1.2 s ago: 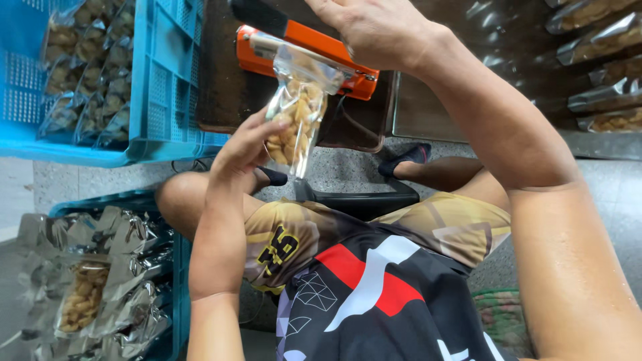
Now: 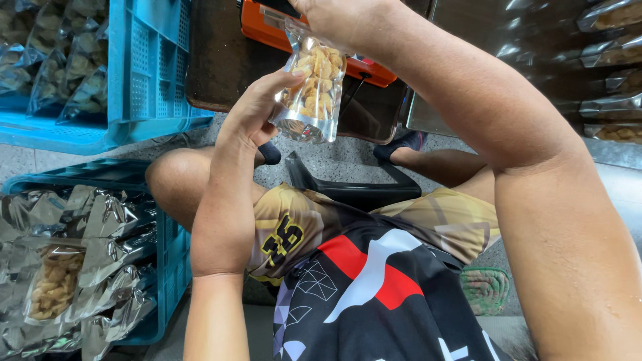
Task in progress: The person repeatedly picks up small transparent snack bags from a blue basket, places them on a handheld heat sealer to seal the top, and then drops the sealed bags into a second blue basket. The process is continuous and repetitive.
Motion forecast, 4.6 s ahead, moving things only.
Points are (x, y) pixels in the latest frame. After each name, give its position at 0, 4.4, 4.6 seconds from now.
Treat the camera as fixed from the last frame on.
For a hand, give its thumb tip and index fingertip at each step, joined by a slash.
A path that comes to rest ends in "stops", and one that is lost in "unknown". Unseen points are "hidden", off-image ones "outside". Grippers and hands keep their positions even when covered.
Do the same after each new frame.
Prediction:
orange heat sealer with black handle: (319, 42) (322, 12) (322, 12)
left hand: (297, 75)/(308, 72) (600, 93)/outside (484, 144)/(500, 58)

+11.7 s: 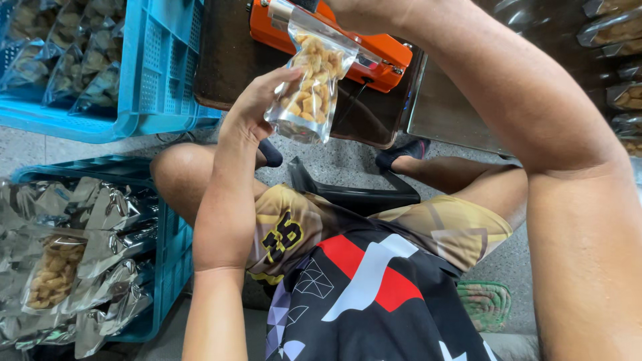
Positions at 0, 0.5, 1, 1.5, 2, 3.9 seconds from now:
orange heat sealer with black handle: hidden hidden (334, 46) (332, 46) (335, 34) (345, 5)
clear snack bag: (312, 82) (315, 82) (316, 88) (314, 86) (303, 101) hidden
left hand: (295, 69)/(309, 71) (297, 62)/(314, 71) (301, 66)/(321, 74) (297, 69)/(316, 75) (280, 93)/(300, 98) unknown

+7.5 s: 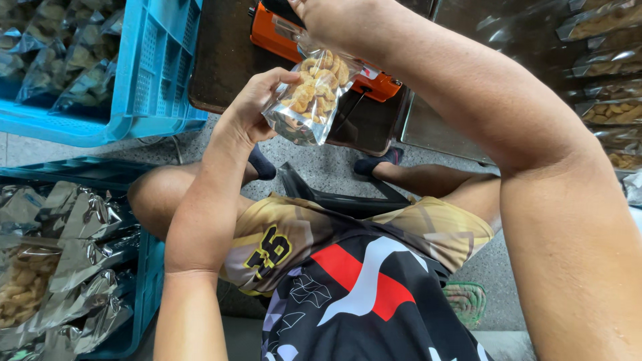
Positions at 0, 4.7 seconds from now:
left hand: (293, 73)/(314, 84) (575, 73)/outside

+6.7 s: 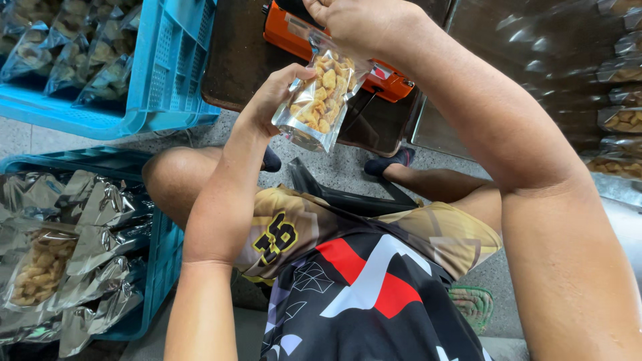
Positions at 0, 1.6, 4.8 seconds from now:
orange heat sealer with black handle: (339, 52) (349, 46) (334, 36)
clear snack bag: (321, 93) (313, 124) hidden
left hand: (309, 71)/(327, 78) (290, 122)/(321, 93) unknown
right hand: (356, 58)/outside (366, 35)/(347, 9) unknown

